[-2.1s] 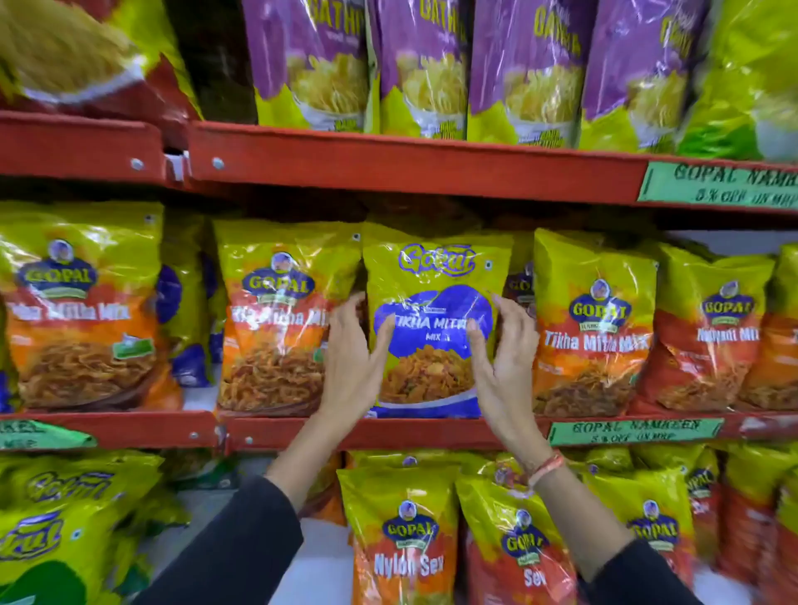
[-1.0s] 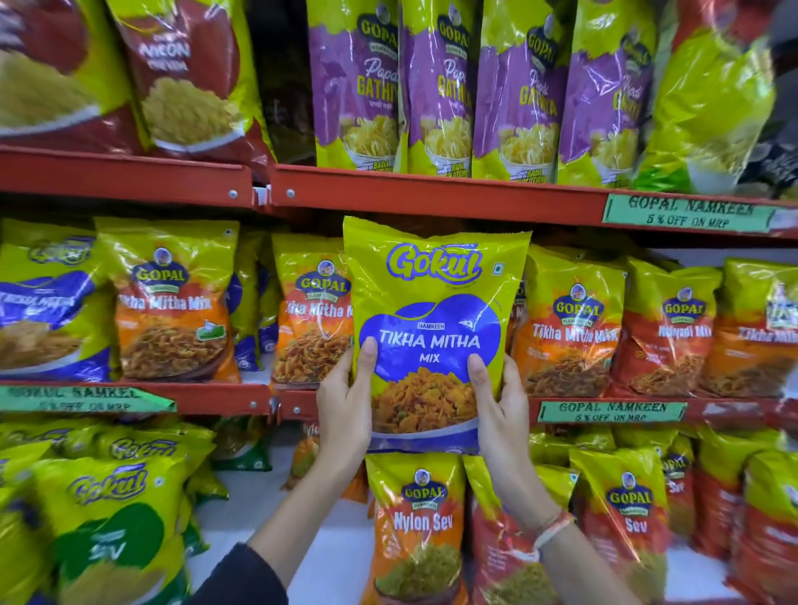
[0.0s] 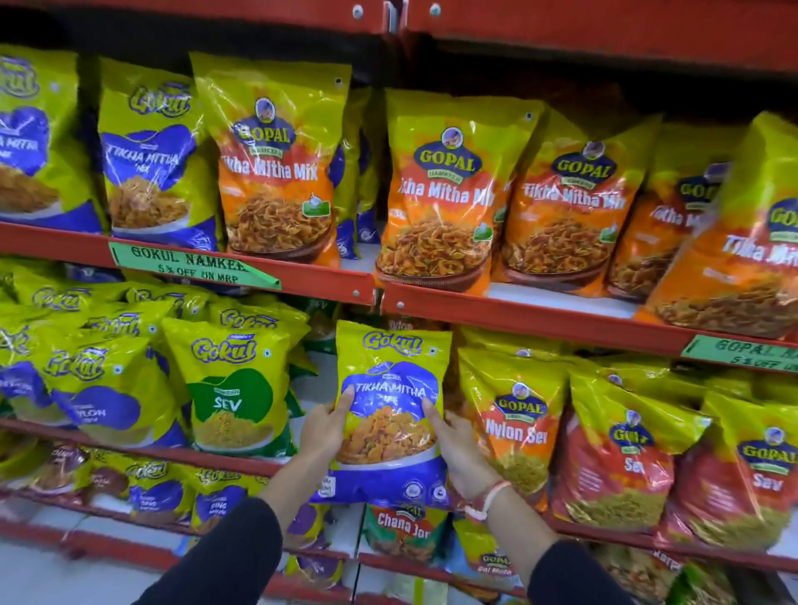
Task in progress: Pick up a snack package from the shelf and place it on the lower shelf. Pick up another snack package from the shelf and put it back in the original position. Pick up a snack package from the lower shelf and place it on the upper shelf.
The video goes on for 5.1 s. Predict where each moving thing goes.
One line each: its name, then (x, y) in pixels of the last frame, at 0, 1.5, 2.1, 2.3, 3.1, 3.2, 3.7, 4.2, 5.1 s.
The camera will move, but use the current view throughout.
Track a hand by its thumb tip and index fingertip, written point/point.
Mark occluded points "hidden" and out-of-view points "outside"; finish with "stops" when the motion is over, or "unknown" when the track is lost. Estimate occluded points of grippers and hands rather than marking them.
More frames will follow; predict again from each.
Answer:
yellow and blue Gokul Tikha Mitha Mix packet: (388, 412) (395, 397) (395, 397) (395, 397) (395, 397) (395, 397) hidden hidden (388, 431)
yellow and orange Gopal Tikha Mitha Mix packet: (274, 163) (273, 167) (259, 143) (264, 171) (455, 177) (509, 178) (613, 206) (601, 217) (600, 211)
left hand: (350, 387)/(337, 424) (218, 170)/(219, 171) (178, 153)/(198, 160) (170, 149)/(231, 170) (365, 150)/(400, 204) (423, 152)/(450, 203) (549, 188)/(542, 237) (544, 203)/(537, 211) (362, 395)/(368, 408)
right hand: (422, 393)/(422, 408) (278, 193)/(320, 180) (288, 197)/(306, 182) (307, 209)/(326, 196) (505, 203)/(522, 200) (558, 211)/(565, 205) (648, 236)/(654, 218) (638, 246)/(646, 234) (444, 427)/(441, 425)

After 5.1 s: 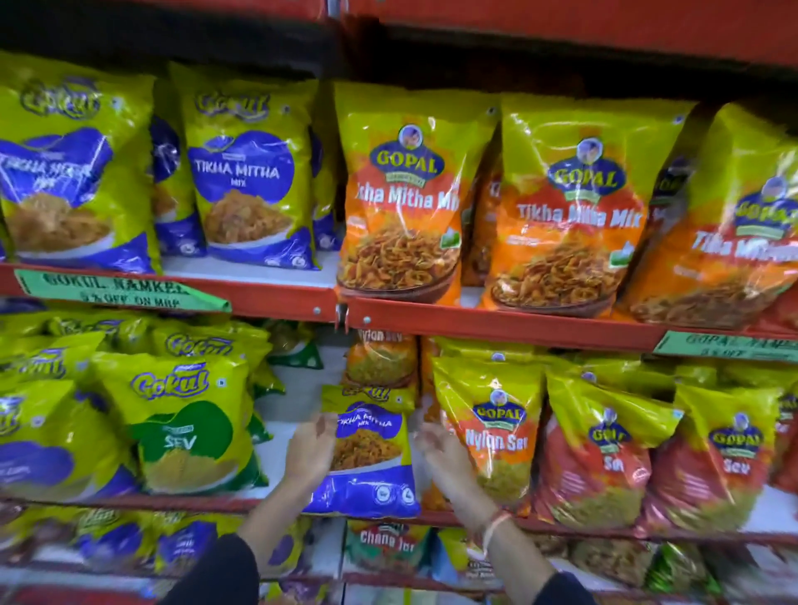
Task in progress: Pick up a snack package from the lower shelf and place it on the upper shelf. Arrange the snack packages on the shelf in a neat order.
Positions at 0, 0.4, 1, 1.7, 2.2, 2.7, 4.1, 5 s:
yellow and blue Gokul Tikha Mitha Mix packet: (364, 447) (362, 454) (340, 469) (273, 297) (231, 162) (239, 192) (237, 179) (240, 182)
left hand: (333, 417)/(340, 429) (327, 419)/(328, 451) (272, 450)/(282, 488) (98, 283)/(181, 295) (88, 131)/(140, 152) (98, 131)/(150, 141) (201, 222)/(174, 172) (508, 127)/(506, 113)
right hand: (422, 443)/(419, 439) (385, 416)/(387, 461) (365, 461)/(364, 472) (309, 312)/(309, 290) (262, 175)/(264, 154) (259, 162)/(281, 142) (249, 234)/(276, 182) (721, 142)/(719, 125)

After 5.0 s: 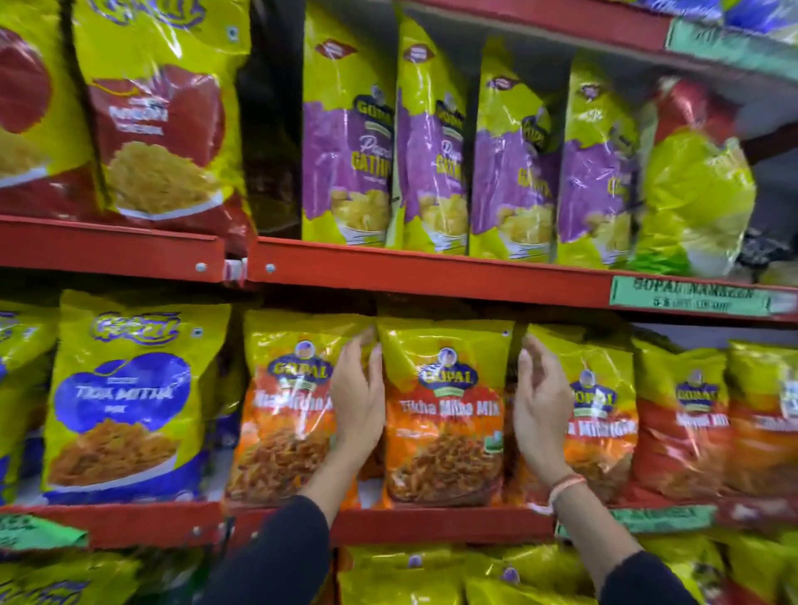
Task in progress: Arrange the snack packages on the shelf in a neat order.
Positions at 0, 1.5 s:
left hand: (375, 346)/(375, 334) (448, 422)/(425, 377)
right hand: (526, 353)/(525, 339) (455, 418)/(471, 377)

